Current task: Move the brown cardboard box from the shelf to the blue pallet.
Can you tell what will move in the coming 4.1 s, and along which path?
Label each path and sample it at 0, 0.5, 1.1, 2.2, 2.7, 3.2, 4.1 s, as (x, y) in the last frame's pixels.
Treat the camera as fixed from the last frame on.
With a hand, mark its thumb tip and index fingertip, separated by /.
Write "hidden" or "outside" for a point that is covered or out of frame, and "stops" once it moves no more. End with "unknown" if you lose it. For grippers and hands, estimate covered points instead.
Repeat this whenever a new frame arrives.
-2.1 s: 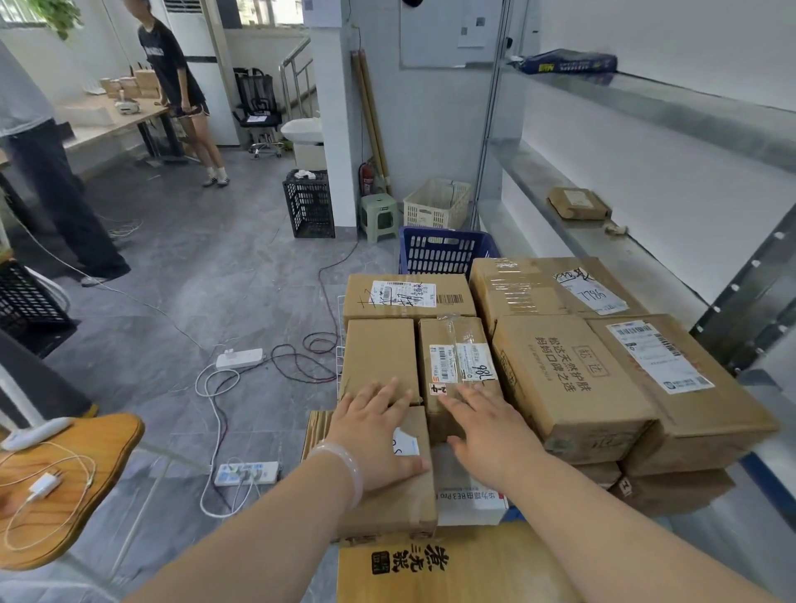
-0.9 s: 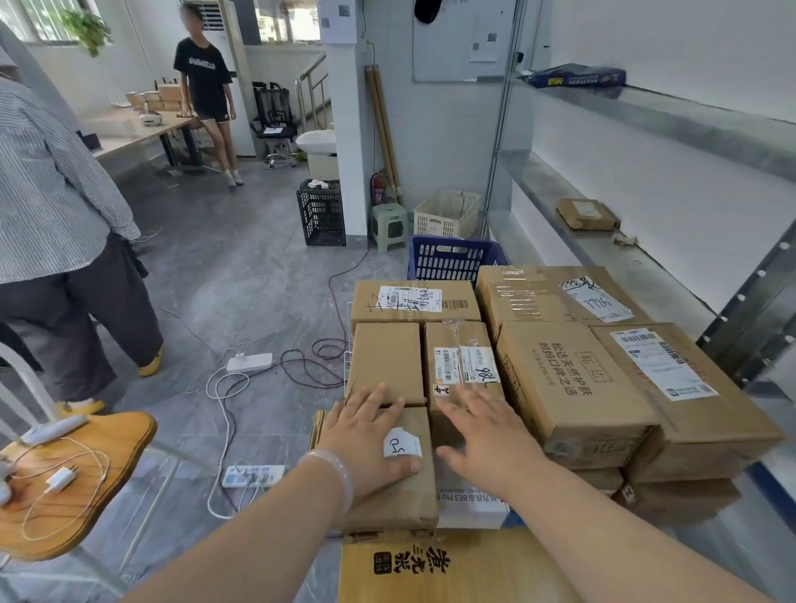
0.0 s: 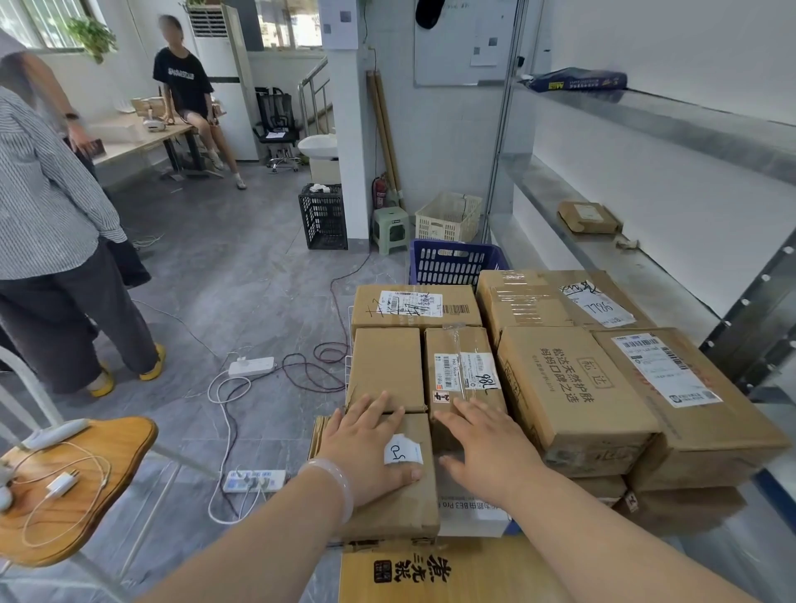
brown cardboard box with white label marked 0-5: (378, 475) (378, 475) (378, 475) (372, 478) (386, 493) (404, 485) (407, 484)
left hand: (422, 465)/(401, 400) (423, 464)/(401, 400) (422, 464)/(406, 403) (378, 504)/(352, 428) (389, 533)/(364, 447) (403, 513)/(380, 436) (416, 506)/(378, 429)
right hand: (438, 450)/(433, 400) (441, 449)/(435, 401) (443, 450)/(439, 399) (420, 487)/(421, 430) (421, 523)/(425, 462) (438, 502)/(442, 446) (434, 503)/(440, 433)

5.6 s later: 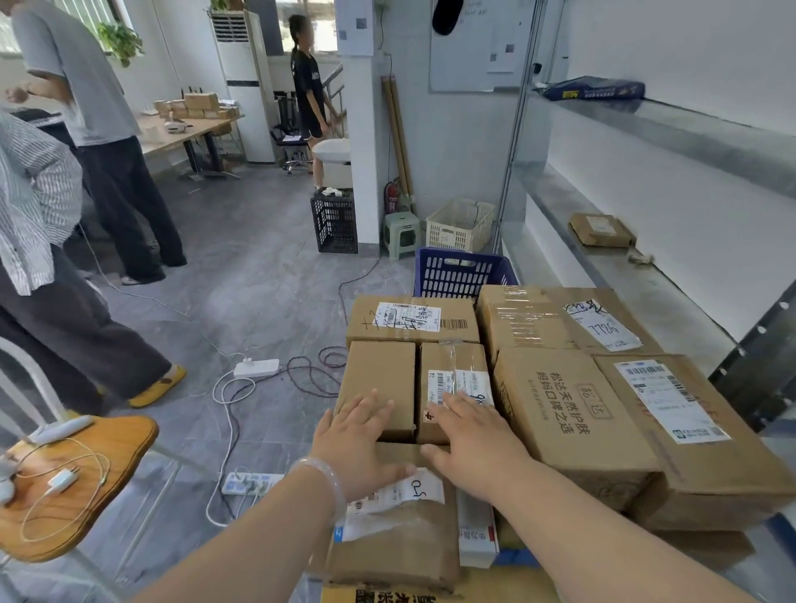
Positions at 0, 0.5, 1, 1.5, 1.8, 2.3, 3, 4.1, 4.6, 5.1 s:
left hand: (416, 461)/(392, 394) (405, 353)/(390, 323) (419, 352)/(404, 323) (511, 345)/(494, 317) (571, 396)/(538, 352) (606, 449)/(548, 388) (594, 451)/(548, 388) (544, 336)/(514, 304) (541, 335)/(512, 303) (574, 392)/(538, 346)
right hand: (421, 440)/(427, 393) (432, 340)/(439, 315) (439, 339)/(447, 316) (540, 346)/(545, 316) (657, 391)/(644, 358) (692, 425)/(691, 388) (685, 426)/(688, 389) (618, 333)/(626, 303) (622, 336)/(630, 311) (675, 385)/(704, 353)

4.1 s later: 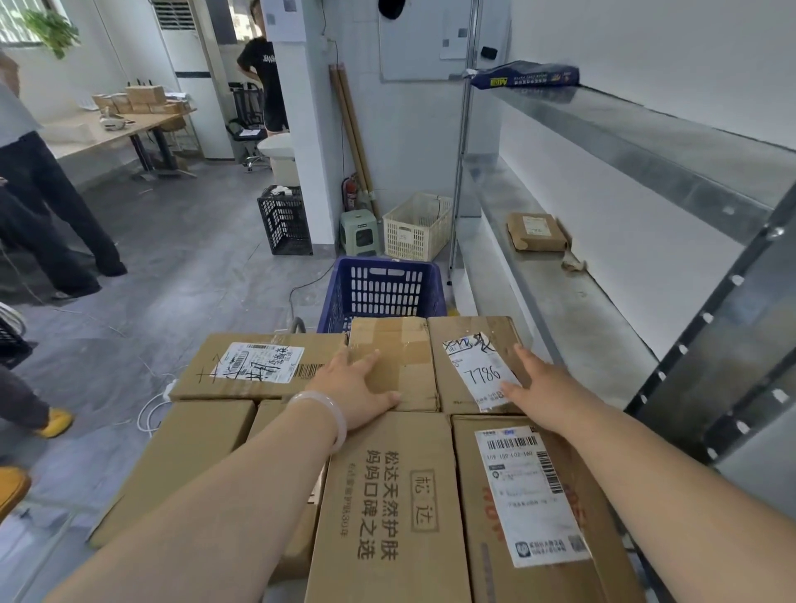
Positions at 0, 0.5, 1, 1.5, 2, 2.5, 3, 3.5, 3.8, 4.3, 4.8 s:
left hand: (400, 393)/(377, 347) (397, 391)/(376, 346) (399, 490)/(373, 416) (403, 542)/(378, 458) outside outside outside outside outside outside outside
right hand: (498, 382)/(514, 340) (501, 387)/(518, 350) (544, 464)/(589, 413) (560, 480)/(591, 440) outside outside outside outside outside outside outside

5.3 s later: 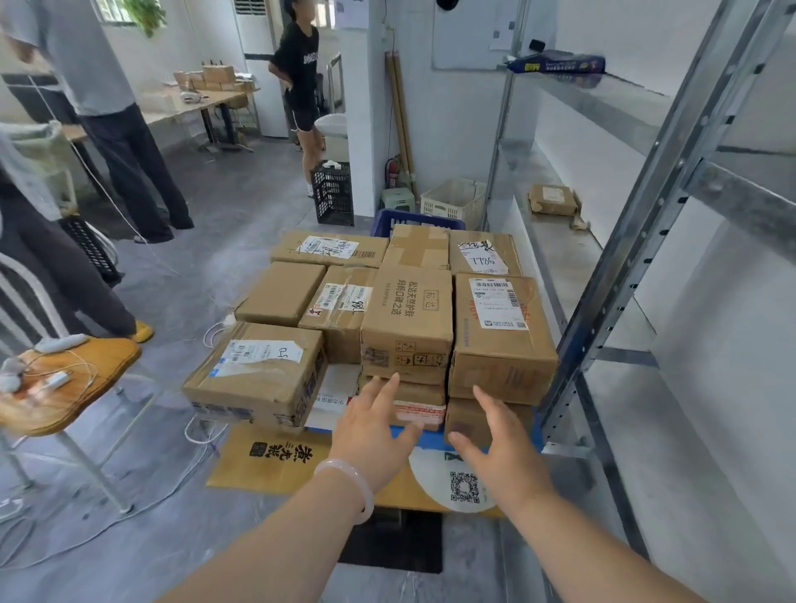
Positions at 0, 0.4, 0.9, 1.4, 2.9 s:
left hand: (419, 415)/(395, 367) (287, 376)/(269, 338) (232, 391)/(227, 345) (232, 388)/(226, 340) (276, 321)/(284, 293)
right hand: (451, 432)/(475, 383) (327, 411)/(349, 355) (263, 402)/(290, 352) (265, 400)/(291, 352) (286, 315)/(308, 296)

